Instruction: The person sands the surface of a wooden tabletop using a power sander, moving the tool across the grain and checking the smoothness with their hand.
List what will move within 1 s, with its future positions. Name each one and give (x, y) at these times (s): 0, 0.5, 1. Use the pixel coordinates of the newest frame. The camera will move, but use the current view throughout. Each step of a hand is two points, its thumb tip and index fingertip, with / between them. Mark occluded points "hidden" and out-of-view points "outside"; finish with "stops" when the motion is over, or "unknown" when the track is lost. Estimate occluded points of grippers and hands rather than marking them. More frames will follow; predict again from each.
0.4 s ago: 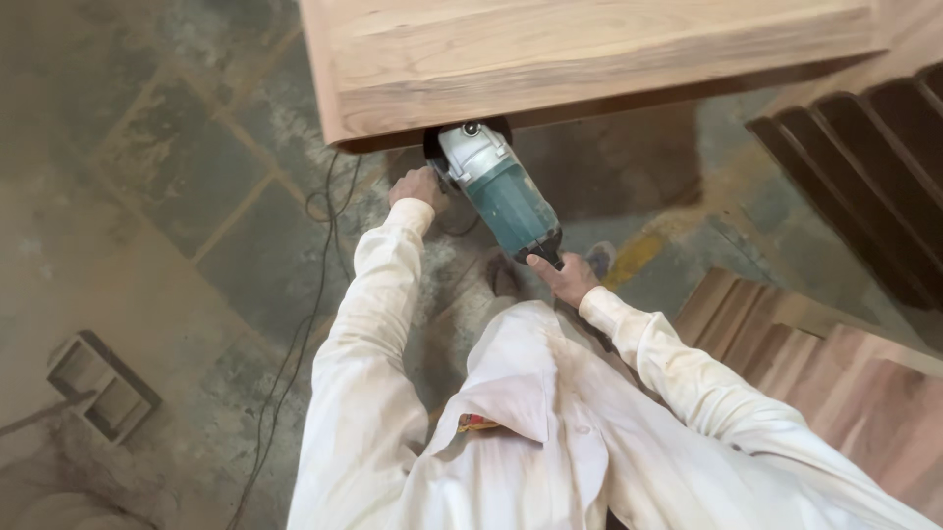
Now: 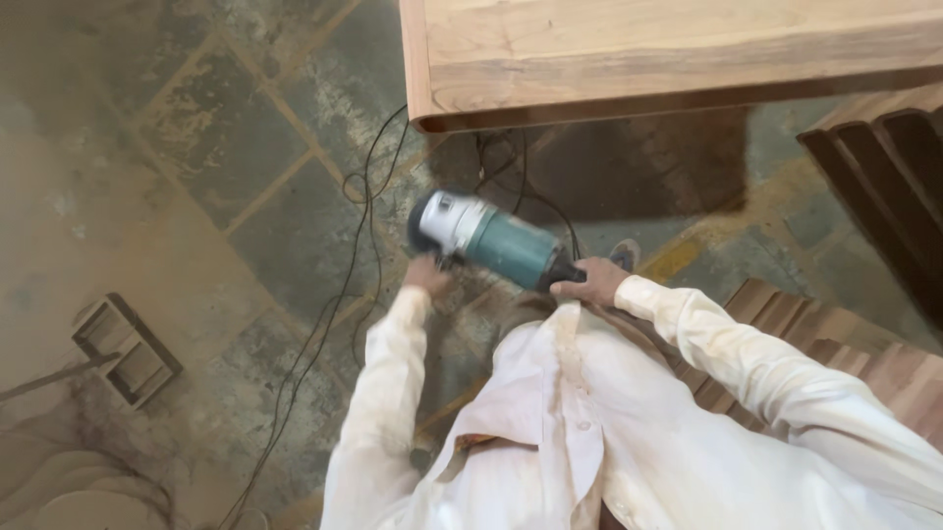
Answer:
teal and silver power sander: (494, 240) (412, 367) (498, 386)
left hand: (455, 274)/(443, 267) (427, 393)/(413, 395) (532, 400)/(516, 399)
right hand: (554, 285)/(575, 287) (656, 106)/(658, 58) (673, 132)/(651, 98)

